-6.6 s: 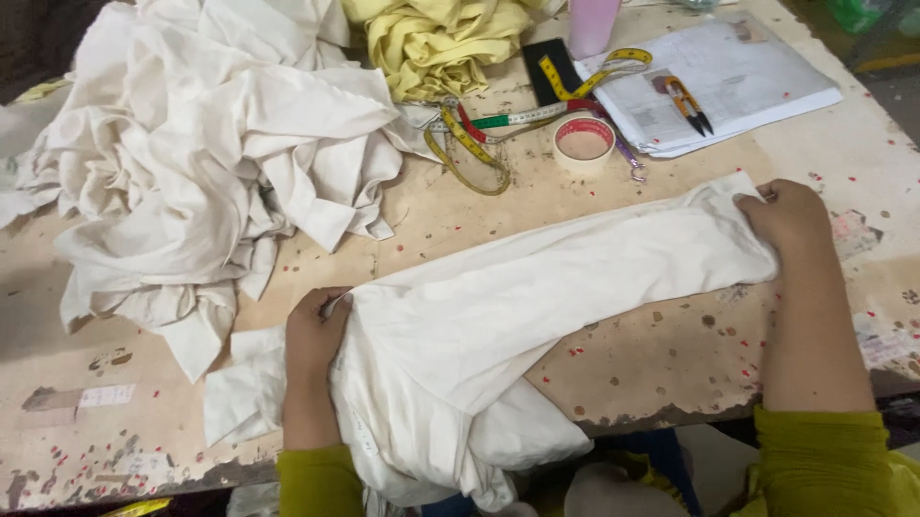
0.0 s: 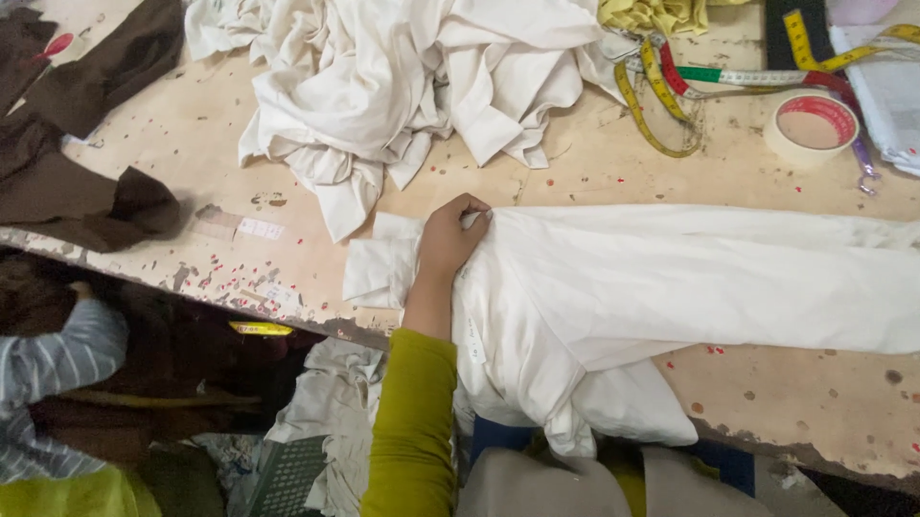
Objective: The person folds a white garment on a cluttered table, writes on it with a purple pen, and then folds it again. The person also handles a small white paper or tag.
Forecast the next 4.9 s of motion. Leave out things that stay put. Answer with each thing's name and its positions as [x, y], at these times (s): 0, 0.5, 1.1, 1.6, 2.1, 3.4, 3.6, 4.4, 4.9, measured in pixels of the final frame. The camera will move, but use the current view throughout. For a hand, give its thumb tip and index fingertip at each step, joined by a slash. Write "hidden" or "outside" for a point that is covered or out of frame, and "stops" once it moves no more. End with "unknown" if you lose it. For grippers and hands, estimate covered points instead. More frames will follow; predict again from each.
white long-sleeved shirt: [611, 287] [614, 286] [601, 280] [610, 292] [621, 290] [602, 304] [599, 301] stops

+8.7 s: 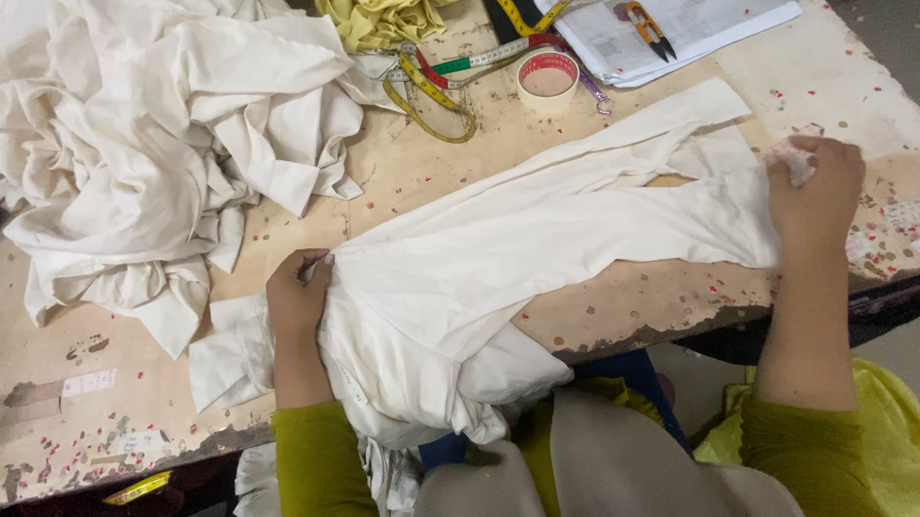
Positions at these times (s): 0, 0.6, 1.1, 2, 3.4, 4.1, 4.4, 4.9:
right hand: [780, 163]/[796, 143] [664, 185]/[657, 177] [615, 215]/[611, 204] stops

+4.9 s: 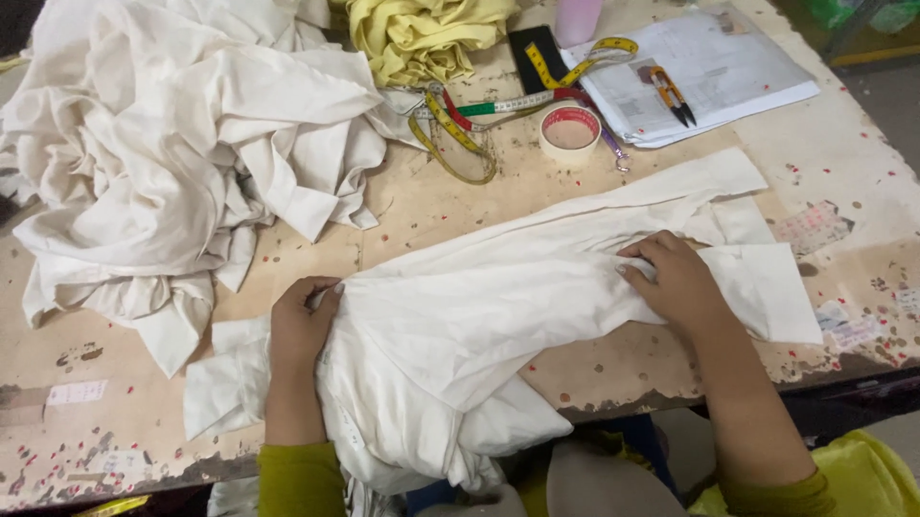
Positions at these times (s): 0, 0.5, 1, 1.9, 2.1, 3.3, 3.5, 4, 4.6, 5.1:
right hand: [625, 270]/[625, 258] [748, 189]/[751, 183] [738, 186]/[749, 182] [737, 189]/[749, 184] [738, 190]/[750, 185] [739, 189]/[751, 186] [739, 190]/[750, 185] [734, 190]/[750, 183] [736, 181]/[750, 184] [750, 148]/[760, 147]

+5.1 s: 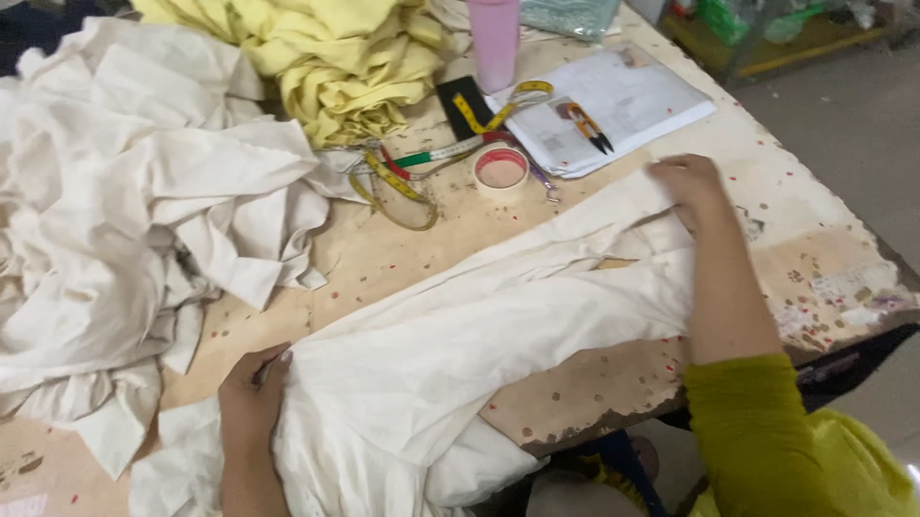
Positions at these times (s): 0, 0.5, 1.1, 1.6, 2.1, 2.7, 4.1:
white long-sleeved shirt: [428, 366] [427, 354] [425, 355] [429, 360] [420, 364] [433, 353] [414, 381]
left hand: [285, 357]/[286, 347] [284, 355]/[288, 343] [284, 353]/[287, 340] [285, 357]/[288, 344] [282, 361]/[286, 347] [281, 358]/[283, 347] [276, 378]/[280, 372]
right hand: [655, 168]/[665, 165] [662, 152]/[675, 131] [637, 165]/[667, 135] [704, 250]/[717, 248] [694, 239]/[705, 250] [769, 196]/[768, 203] [641, 204]/[664, 198]

